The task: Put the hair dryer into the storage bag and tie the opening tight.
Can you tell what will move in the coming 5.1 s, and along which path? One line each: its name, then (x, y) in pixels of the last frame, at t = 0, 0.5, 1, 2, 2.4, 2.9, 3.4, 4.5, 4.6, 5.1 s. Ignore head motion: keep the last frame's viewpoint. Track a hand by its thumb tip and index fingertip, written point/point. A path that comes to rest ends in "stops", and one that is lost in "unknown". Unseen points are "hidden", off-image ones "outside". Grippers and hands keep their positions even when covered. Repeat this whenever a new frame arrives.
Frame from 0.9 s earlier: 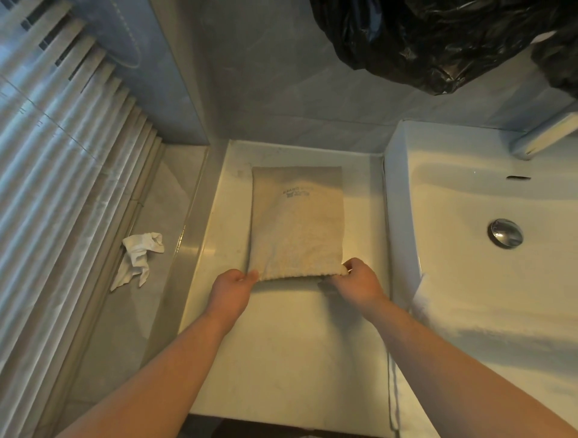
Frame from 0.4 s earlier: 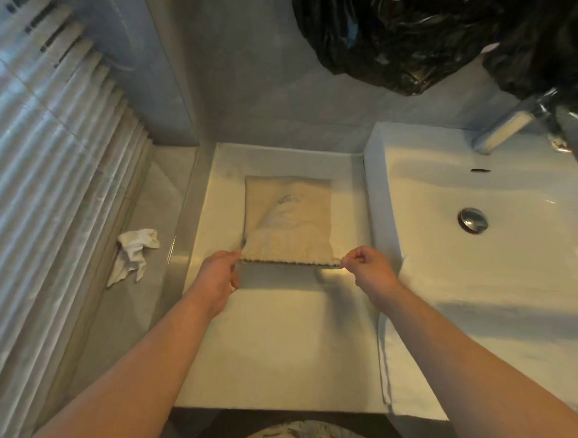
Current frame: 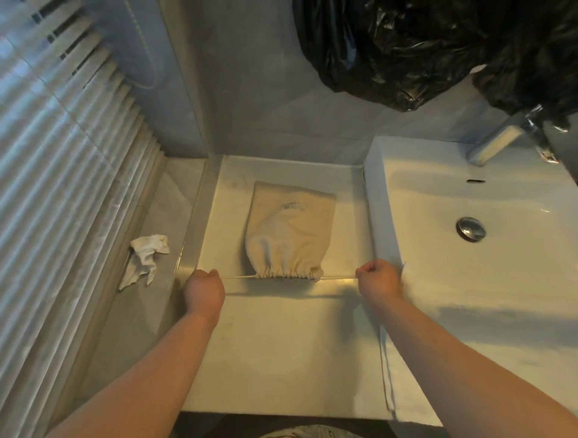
beige drawstring storage bag: (289, 231) (289, 234) (289, 234) (290, 240) (294, 248) (293, 249) (300, 245) (384, 256) (399, 267) (500, 353)
left hand: (211, 274)/(213, 282) (253, 284)/(254, 290) (251, 275)/(256, 285) (300, 272)/(295, 265) (263, 226)/(250, 219) (271, 212)/(264, 216) (264, 211)/(259, 215) (320, 208)/(313, 211) (331, 216)/(325, 220) (415, 290)/(398, 290)
right hand: (360, 271)/(357, 271) (320, 295)/(314, 298) (328, 282)/(331, 282) (346, 264)/(348, 264) (343, 258)/(356, 274) (331, 253)/(334, 263) (344, 243)/(339, 240) (458, 259)/(445, 241) (482, 273)/(459, 251) outside/(575, 331)

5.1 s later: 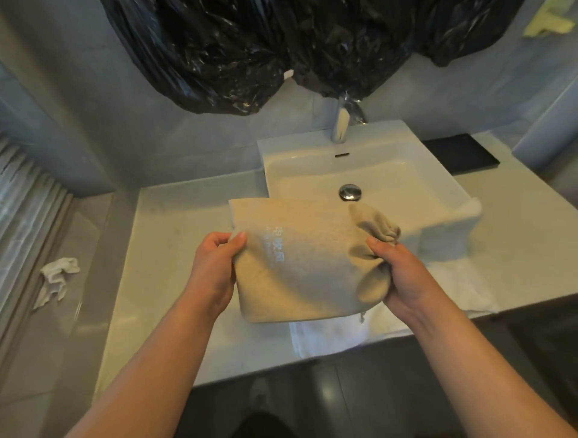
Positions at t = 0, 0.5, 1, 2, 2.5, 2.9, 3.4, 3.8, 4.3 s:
beige drawstring storage bag: (309, 260) (355, 242) (381, 201) (532, 173) (575, 165) (542, 149) (473, 145) (462, 148) (462, 147)
left hand: (244, 234)/(242, 240) (300, 215)/(291, 229) (332, 183)/(329, 186) (477, 161)/(478, 164) (521, 151)/(516, 159) (494, 141)/(488, 146) (439, 141)/(435, 143) (430, 146)/(432, 145) (440, 139)/(424, 141)
right hand: (365, 241)/(354, 229) (410, 223)/(397, 214) (432, 186)/(419, 184) outside/(555, 157) outside outside/(563, 132) (498, 130)/(497, 126) (484, 136)/(483, 133) (487, 129)/(486, 133)

